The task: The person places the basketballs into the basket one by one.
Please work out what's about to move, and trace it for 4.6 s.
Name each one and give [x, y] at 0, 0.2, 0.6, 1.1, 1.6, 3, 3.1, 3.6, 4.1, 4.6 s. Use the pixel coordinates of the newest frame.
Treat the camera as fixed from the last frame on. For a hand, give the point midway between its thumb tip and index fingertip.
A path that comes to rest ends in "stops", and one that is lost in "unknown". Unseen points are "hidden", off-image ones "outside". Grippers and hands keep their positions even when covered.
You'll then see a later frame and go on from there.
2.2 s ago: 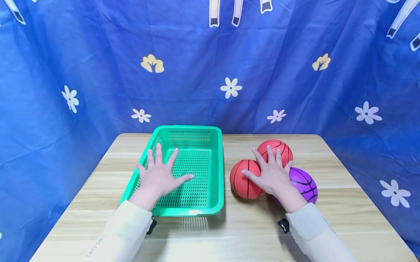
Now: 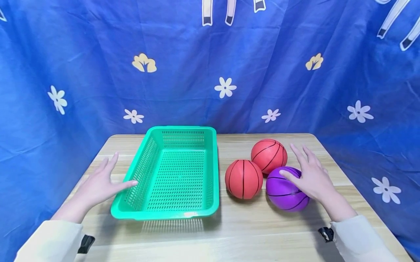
purple basketball: [287, 189] [287, 189] [287, 189] [287, 189] [291, 190] [271, 164] [263, 160] [228, 147] [199, 136] [178, 127]
left hand: [113, 166] [112, 167] [114, 172] [116, 176] stops
right hand: [276, 158] [279, 163] [283, 173] [285, 181] [288, 185] [275, 156] [268, 152] [232, 137] [202, 126] [178, 118]

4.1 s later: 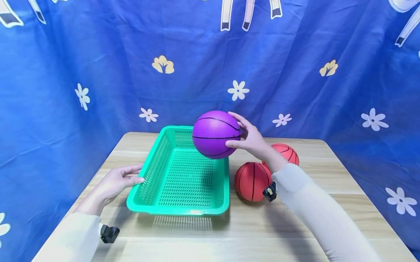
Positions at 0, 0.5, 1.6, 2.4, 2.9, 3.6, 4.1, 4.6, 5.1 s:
purple basketball: [217, 135] [194, 125] [180, 141] [179, 147] stops
right hand: [216, 126] [193, 118] [173, 133] [170, 139] [170, 140] [183, 122] [202, 120] [229, 122] [259, 128]

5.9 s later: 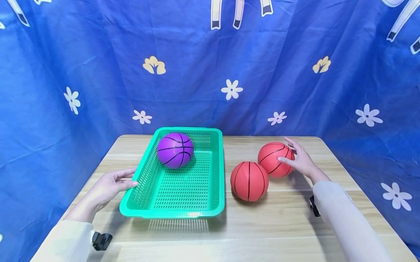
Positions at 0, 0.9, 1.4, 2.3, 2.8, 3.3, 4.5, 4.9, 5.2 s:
red basketball: [276, 159] [279, 157] [283, 139] [241, 125] [208, 132] [181, 152] [163, 189] [163, 188] [170, 189]
right hand: [272, 148] [274, 151] [280, 133] [237, 118] [203, 124] [173, 142] [149, 181] [149, 178] [156, 163]

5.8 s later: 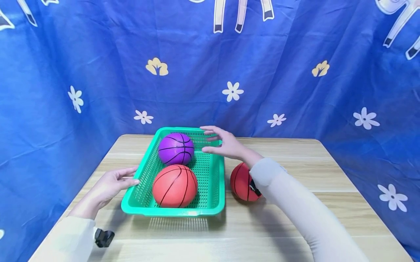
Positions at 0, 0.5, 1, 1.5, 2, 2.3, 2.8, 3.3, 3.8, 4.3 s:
red basketball: [247, 183] [247, 183] [247, 183] [252, 182] [255, 183] [256, 170] [243, 147] [215, 147] [201, 152] [198, 151]
right hand: [190, 138] [226, 142] [240, 159] [243, 171] [245, 171] [248, 158] [237, 136] [209, 135] [194, 143] [189, 151]

